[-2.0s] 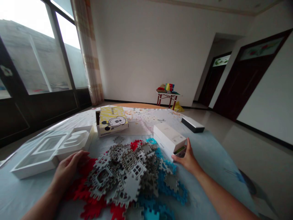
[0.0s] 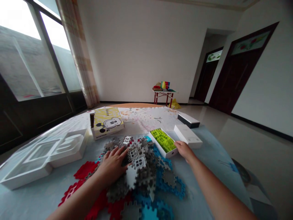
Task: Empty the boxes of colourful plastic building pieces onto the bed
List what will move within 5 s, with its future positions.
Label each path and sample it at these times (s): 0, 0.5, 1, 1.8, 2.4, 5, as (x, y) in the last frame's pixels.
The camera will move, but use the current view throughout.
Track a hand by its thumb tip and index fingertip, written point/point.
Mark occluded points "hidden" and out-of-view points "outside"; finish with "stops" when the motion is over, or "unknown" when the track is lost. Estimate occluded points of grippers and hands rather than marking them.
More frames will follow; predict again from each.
white phone box lid: (188, 136) (188, 136) (188, 136) (188, 136) (188, 136) (187, 128)
white phone box base: (163, 144) (167, 144) (173, 138) (159, 140) (129, 136) (167, 136)
lime green building pieces: (163, 139) (167, 138) (173, 132) (158, 138) (129, 150) (123, 170)
pile of grey, red and blue building pieces: (130, 173) (135, 170) (135, 171) (133, 176) (133, 168) (133, 168)
left hand: (126, 165)/(130, 148) (134, 147)/(134, 136) (145, 147)/(145, 141) (122, 172)/(124, 157) (101, 149)/(104, 145) unknown
right hand: (174, 143)/(173, 147) (178, 140)/(175, 142) (184, 135)/(181, 133) (171, 137)/(170, 132) (138, 148)/(143, 128) (200, 131)/(193, 134)

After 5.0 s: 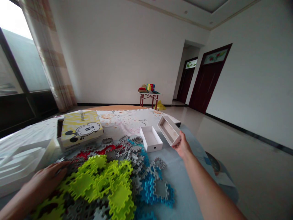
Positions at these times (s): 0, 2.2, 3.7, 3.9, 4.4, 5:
white phone box lid: (169, 130) (128, 121) (110, 121) (110, 121) (110, 121) (113, 123)
white phone box base: (151, 139) (129, 130) (111, 129) (112, 131) stops
black box: (176, 123) (176, 123) (176, 123) (176, 123) (170, 122) (170, 124)
right hand: (181, 132)/(175, 135) (129, 131)/(139, 117) (108, 118)/(116, 125) unknown

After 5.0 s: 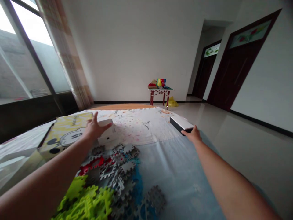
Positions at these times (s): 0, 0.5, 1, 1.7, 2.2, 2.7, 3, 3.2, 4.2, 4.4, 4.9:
black box: (180, 126) (184, 130) (160, 137) outside outside outside outside outside outside outside outside
flat white lid: (182, 122) (186, 125) (160, 130) (56, 212) outside (128, 143) (139, 145) (140, 146) (140, 150) (135, 148) (112, 186)
white lattice building pieces: hidden hidden hidden hidden hidden (78, 212) (71, 208) (68, 209) outside stops
left hand: (111, 123)/(96, 115) (101, 124)/(94, 131) (78, 153)/(81, 163) unknown
right hand: (182, 131)/(195, 124) (185, 135)/(197, 129) (167, 138)/(178, 127) outside/(100, 180) outside/(90, 202) (139, 171)/(142, 152) (152, 169)/(154, 156) (153, 170)/(155, 157) (151, 172)/(153, 158) (149, 173)/(151, 158) outside/(132, 169)

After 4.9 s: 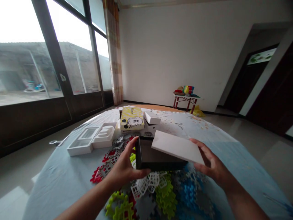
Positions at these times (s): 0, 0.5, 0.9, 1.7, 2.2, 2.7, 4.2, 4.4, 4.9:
black box: (158, 157) (165, 170) (148, 168) (98, 146) (80, 138) (87, 133) stops
flat white lid: (178, 147) (166, 154) (150, 156) (101, 138) (82, 131) (89, 125) stops
left hand: (147, 170)/(138, 138) (142, 179)/(140, 143) (126, 174)/(126, 142) unknown
right hand: (195, 162)/(193, 140) (191, 169)/(179, 141) (176, 158)/(172, 138) (180, 149)/(176, 143) (179, 149)/(175, 145) (181, 148)/(177, 144) (186, 158)/(185, 152) stops

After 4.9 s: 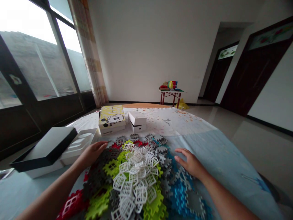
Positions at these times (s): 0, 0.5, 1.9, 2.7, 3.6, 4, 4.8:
lime green building pieces: (130, 186) (130, 186) (130, 186) (131, 198) (142, 189) (133, 197) (133, 197)
white lattice building pieces: (136, 175) (136, 175) (136, 175) (121, 192) (133, 189) (128, 195) (128, 195)
pile of grey, red and blue building pieces: (137, 182) (137, 182) (137, 182) (134, 187) (138, 187) stops
left hand: (108, 145)/(109, 144) (111, 160)/(113, 150) (107, 157)/(106, 148) (102, 158)/(97, 158) (111, 153)/(99, 148) (86, 154)/(92, 152) (88, 219)/outside
right hand: (176, 157)/(175, 151) (166, 162)/(164, 152) (179, 156)/(177, 150) (122, 199)/(124, 174) (176, 163)/(174, 151) (192, 153)/(189, 150) (197, 179)/(195, 180)

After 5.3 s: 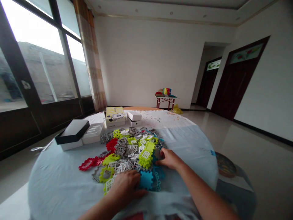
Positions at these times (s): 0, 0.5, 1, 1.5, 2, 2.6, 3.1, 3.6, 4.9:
left hand: (144, 195)/(137, 188) outside/(150, 217) outside/(142, 217) outside (173, 219)/outside outside stops
right hand: (158, 165)/(161, 158) (169, 154)/(168, 154) (169, 155)/(167, 156) stops

